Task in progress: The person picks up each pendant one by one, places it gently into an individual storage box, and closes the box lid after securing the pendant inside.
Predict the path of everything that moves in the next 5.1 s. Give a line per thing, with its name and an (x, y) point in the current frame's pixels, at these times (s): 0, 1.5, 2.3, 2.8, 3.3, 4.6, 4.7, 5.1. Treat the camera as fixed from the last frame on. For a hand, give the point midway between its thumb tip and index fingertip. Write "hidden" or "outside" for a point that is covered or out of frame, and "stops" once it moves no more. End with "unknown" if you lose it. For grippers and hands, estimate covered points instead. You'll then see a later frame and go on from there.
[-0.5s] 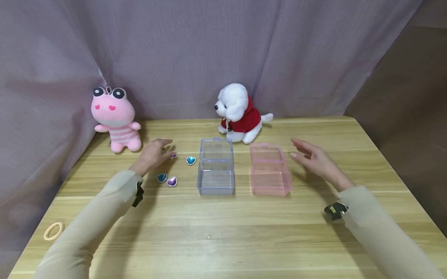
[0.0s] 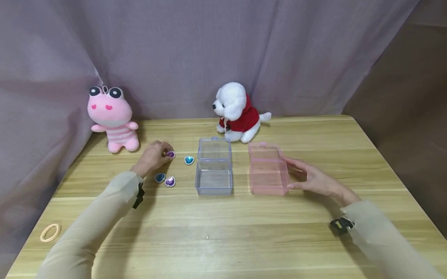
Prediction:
purple heart pendant: (171, 154) (271, 169) (278, 185) stops
left hand: (180, 155) (278, 167) (285, 181) (285, 184) (285, 185) (180, 178) stops

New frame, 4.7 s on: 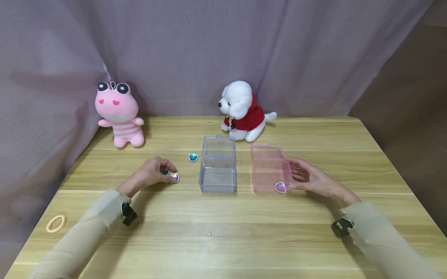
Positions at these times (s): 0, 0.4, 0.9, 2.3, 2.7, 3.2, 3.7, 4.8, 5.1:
purple heart pendant: (175, 177) (176, 176) (180, 171) (279, 169) (281, 171) (282, 175) (280, 175) stops
left hand: (184, 176) (186, 176) (191, 172) (286, 168) stops

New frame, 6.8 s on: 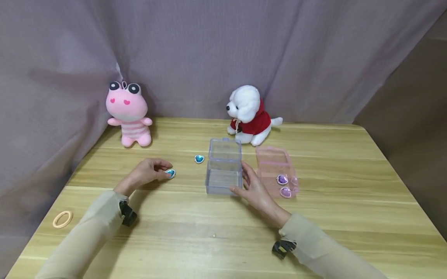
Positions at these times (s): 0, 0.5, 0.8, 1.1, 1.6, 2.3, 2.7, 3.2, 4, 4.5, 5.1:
blue heart pendant: (170, 174) (170, 174) (180, 165) (207, 164) (231, 174) (234, 183) (233, 187) stops
left hand: (180, 171) (180, 174) (189, 164) (213, 162) (238, 172) (241, 180) (238, 183) (237, 185) (238, 182) (208, 152) (210, 160)

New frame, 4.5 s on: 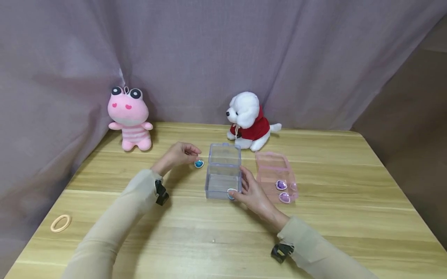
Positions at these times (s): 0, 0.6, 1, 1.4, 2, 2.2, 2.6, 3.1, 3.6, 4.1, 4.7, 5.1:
blue heart pendant: (199, 164) (199, 164) (196, 164) (203, 158) (227, 168) (231, 170) (234, 174) (236, 175) (236, 178) (236, 180) (235, 180) (233, 176)
left hand: (208, 157) (209, 164) (205, 164) (210, 156) (231, 167) (235, 170) (239, 173) (240, 175) (241, 178) (240, 179) (239, 178) (238, 175)

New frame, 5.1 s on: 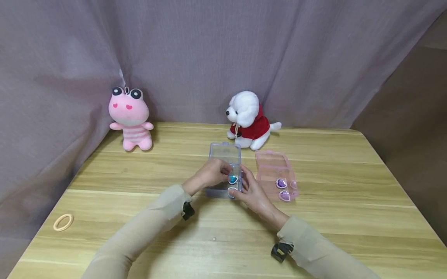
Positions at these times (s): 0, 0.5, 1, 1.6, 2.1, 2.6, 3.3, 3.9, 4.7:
left hand: (238, 174) (214, 144) (216, 143) (214, 153) (213, 167) stops
right hand: (243, 176) (244, 177) (242, 178) (239, 172) (245, 168) stops

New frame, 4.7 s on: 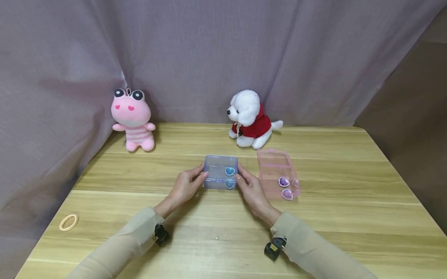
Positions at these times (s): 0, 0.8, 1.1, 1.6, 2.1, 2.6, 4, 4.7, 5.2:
left hand: (214, 168) (214, 168) (213, 167) (213, 167) (214, 167) (215, 168) (252, 145) (270, 149) (273, 145)
right hand: (244, 168) (244, 168) (244, 168) (244, 169) (243, 169) (244, 169) (304, 163) (304, 180) (302, 180)

